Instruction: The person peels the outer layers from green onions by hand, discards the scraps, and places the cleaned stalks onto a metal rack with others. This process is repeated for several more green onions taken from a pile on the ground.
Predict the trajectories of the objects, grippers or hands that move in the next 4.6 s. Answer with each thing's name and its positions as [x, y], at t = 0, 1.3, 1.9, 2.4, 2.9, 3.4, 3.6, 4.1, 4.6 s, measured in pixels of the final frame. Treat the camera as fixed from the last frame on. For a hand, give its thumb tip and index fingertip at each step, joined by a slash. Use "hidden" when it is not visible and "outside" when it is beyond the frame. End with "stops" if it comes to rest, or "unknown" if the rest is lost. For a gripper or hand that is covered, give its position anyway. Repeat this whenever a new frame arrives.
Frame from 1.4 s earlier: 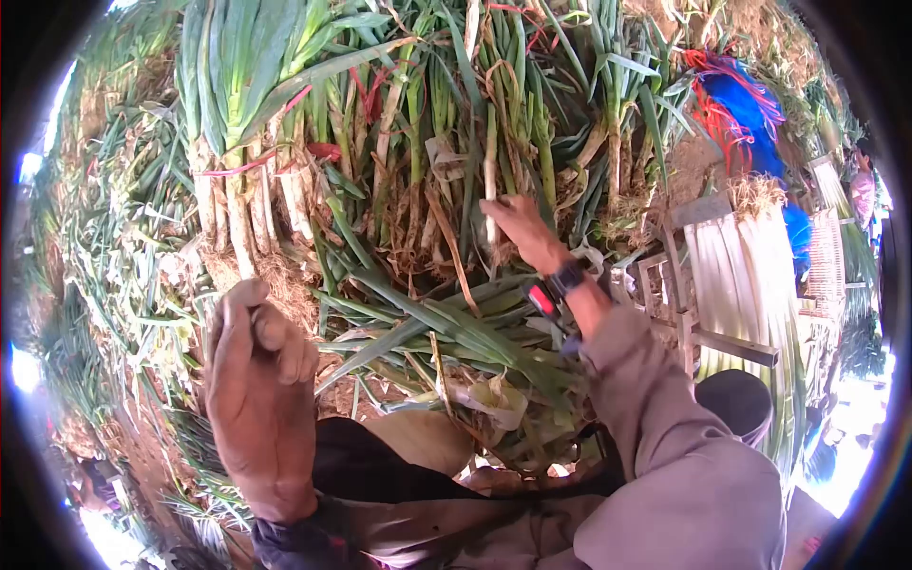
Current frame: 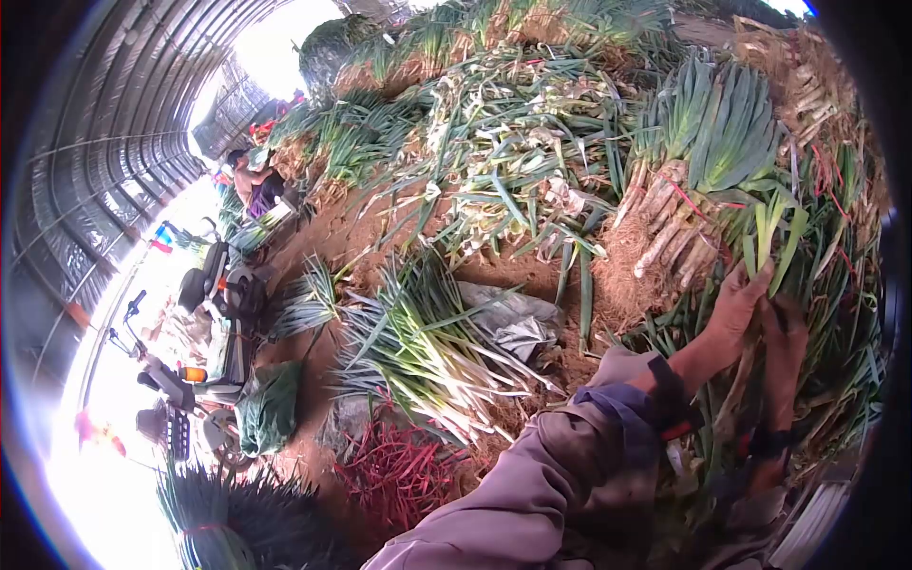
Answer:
thin green onion: [757, 306] [747, 317] [768, 330] [776, 348] [737, 309] [733, 295] [739, 299] [743, 293] [744, 327]
left hand: [765, 260]/[774, 259] [743, 296]/[760, 261] [785, 274]/[796, 268] [799, 298]/[808, 293] [721, 236]/[726, 234] [733, 235]/[732, 221] [749, 248]/[745, 226] [755, 249]/[755, 226] [747, 243]/[764, 229]
right hand: [769, 303]/[770, 295] [762, 334]/[772, 315] [780, 314]/[788, 303] [789, 333]/[798, 329] [778, 373]/[793, 368] [752, 348]/[753, 337] [741, 336]/[742, 325] [738, 338]/[741, 328] [752, 350]/[739, 353]

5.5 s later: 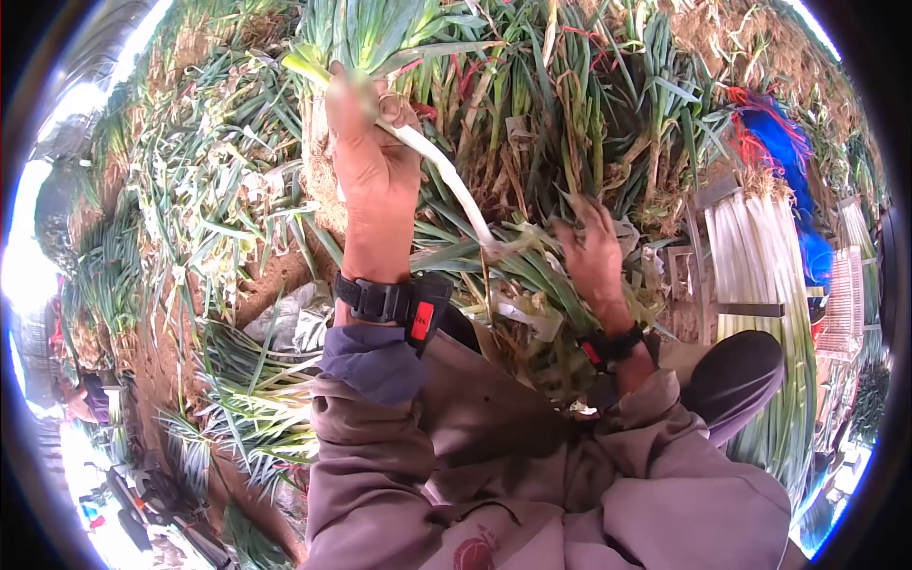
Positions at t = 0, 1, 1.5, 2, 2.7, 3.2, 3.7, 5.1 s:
thin green onion: [425, 150] [394, 175] [340, 145] [314, 186] hidden hidden hidden hidden
green onion: hidden hidden hidden hidden hidden [589, 142] [573, 160] [489, 118]
left hand: [340, 85]/[345, 67] [337, 119]/[358, 104] [300, 122]/[305, 107] [268, 158]/[282, 157] [266, 418]/[262, 410] [320, 90]/[337, 69] [502, 91]/[511, 88] [462, 75]/[479, 75]
right hand: [550, 231]/[571, 206] [505, 292]/[506, 275] [568, 268]/[570, 249] [472, 288]/[470, 292] [624, 219]/[621, 230] [550, 263]/[557, 270] [570, 213]/[580, 214] [544, 223]/[543, 190]

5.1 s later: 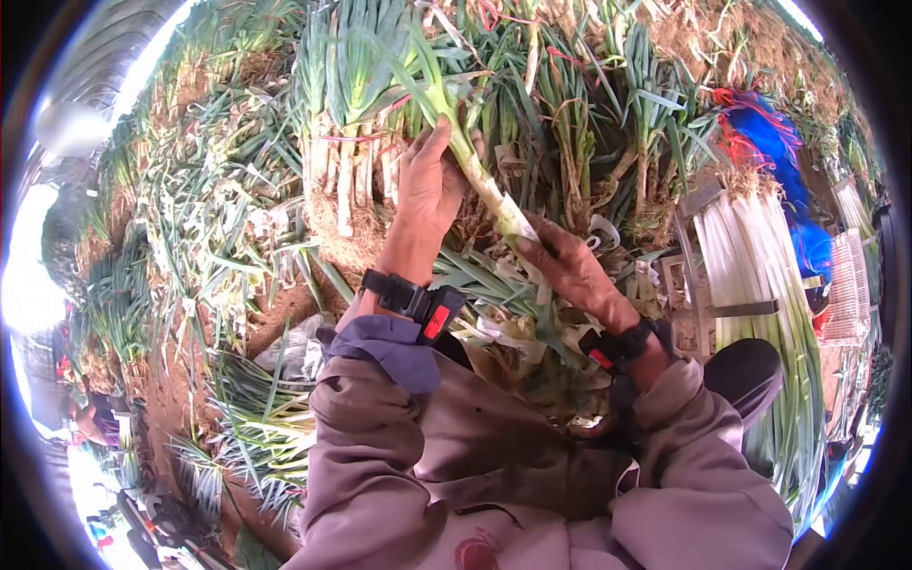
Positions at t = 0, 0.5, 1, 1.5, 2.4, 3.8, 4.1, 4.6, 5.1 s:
green onion: [465, 154] [447, 146] [372, 153] [466, 135] [417, 172] [508, 164] [465, 157] [453, 160] [504, 144]
left hand: [436, 116]/[453, 114] [411, 113]/[426, 112] [321, 125]/[356, 119] [430, 107]/[448, 97] [372, 116]/[367, 113] [513, 125]/[507, 112] [451, 95]/[451, 101] [427, 100]/[435, 97] [504, 112]/[495, 97]
right hand: [522, 247]/[521, 216] [457, 148]/[466, 140] [521, 286]/[520, 275] [464, 142]/[478, 119] [513, 228]/[519, 225] [523, 195]/[524, 183] [510, 221]/[515, 215] [558, 265]/[560, 252] [523, 182]/[525, 164]

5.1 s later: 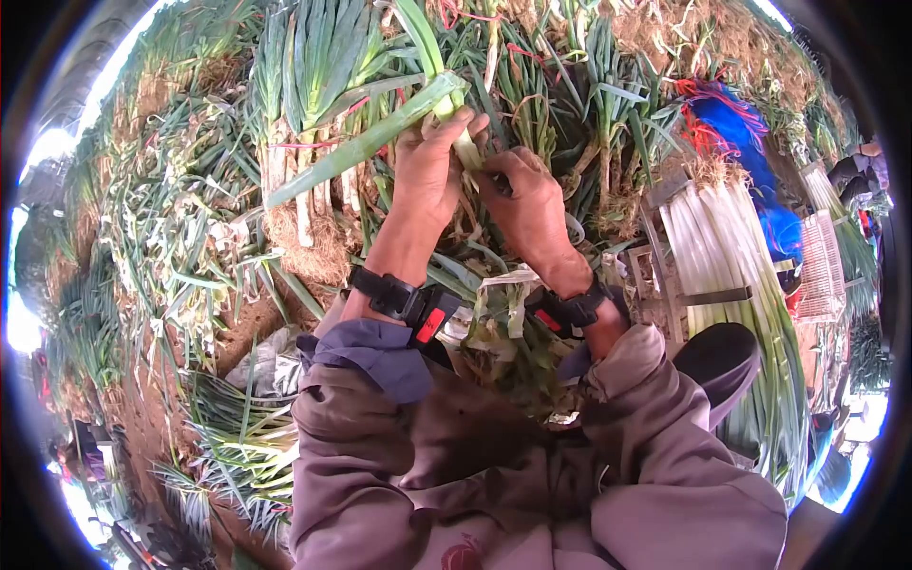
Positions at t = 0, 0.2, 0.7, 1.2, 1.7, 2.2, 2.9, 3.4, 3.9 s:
green onion: [465, 145] [460, 155] [427, 153] [464, 154] [515, 177] [411, 165] [421, 151] [444, 164] [394, 149]
left hand: [464, 112]/[455, 97] [463, 117]/[454, 102] [396, 78]/[395, 76] [462, 96]/[465, 90] [508, 118]/[511, 108] [346, 90]/[354, 93] [379, 123]/[392, 128] [376, 115]/[394, 118] [329, 103]/[344, 105]
right hand: [485, 184]/[487, 165] [481, 203]/[480, 188] [520, 277]/[526, 266] [546, 198]/[555, 180] [533, 131]/[545, 127] [593, 289]/[591, 283] [495, 208]/[482, 203] [561, 318]/[544, 335] [546, 249]/[553, 227]

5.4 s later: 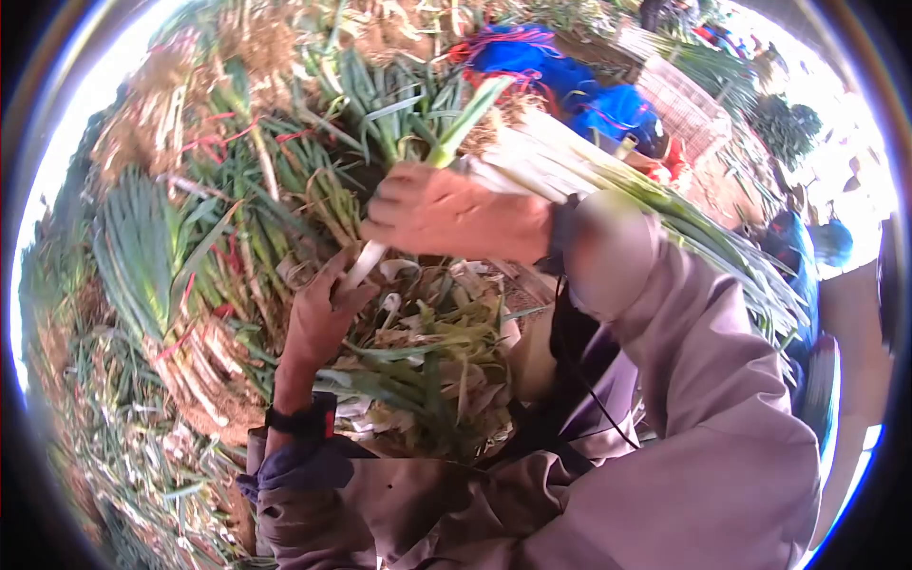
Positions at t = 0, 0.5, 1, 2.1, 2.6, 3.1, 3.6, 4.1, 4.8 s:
green onion: [413, 192] [663, 134] [630, 183] [614, 187] hidden hidden hidden hidden hidden
large leafy green onion: hidden hidden hidden hidden hidden [289, 261] [329, 224] [308, 256] [232, 322]
left hand: [362, 284]/[348, 253] [516, 129]/[505, 113] [570, 157]/[566, 144] [564, 149]/[567, 136] [448, 150]/[450, 147] [231, 283]/[240, 273] [196, 319]/[205, 301] [205, 319]/[213, 303] [196, 300]/[207, 292]
right hand: [417, 220]/[387, 211] [670, 153]/[664, 133] [658, 203]/[660, 195] [644, 209]/[654, 203] [681, 204]/[676, 179] [313, 228]/[331, 208] [345, 264]/[359, 251] [333, 318]/[338, 319] [360, 402]/[361, 389]

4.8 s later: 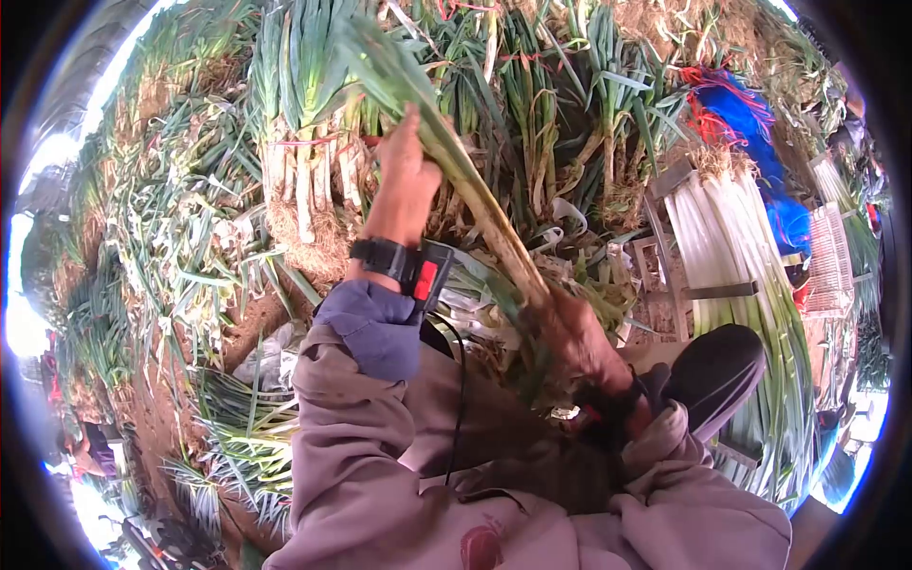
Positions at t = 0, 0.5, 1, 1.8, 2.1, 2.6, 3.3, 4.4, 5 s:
large leafy green onion: [442, 150] [339, 151] [483, 154] [391, 90] [491, 124] [540, 112] [468, 65] [545, 111] [442, 93]
left hand: [413, 105]/[423, 107] [287, 114]/[301, 108] [467, 100]/[479, 90] [392, 69]/[402, 68] [495, 102]/[492, 83] [551, 121]/[557, 90] [464, 6]/[460, 10] [527, 39]/[556, 52] [428, 36]/[447, 47]
right hand: [533, 307]/[531, 295] [602, 282]/[597, 278] [530, 188]/[535, 164] [568, 300]/[573, 284] [535, 201]/[552, 159] [577, 155]/[583, 140] [587, 279]/[593, 259] [579, 104]/[564, 113] [590, 291]/[598, 288]

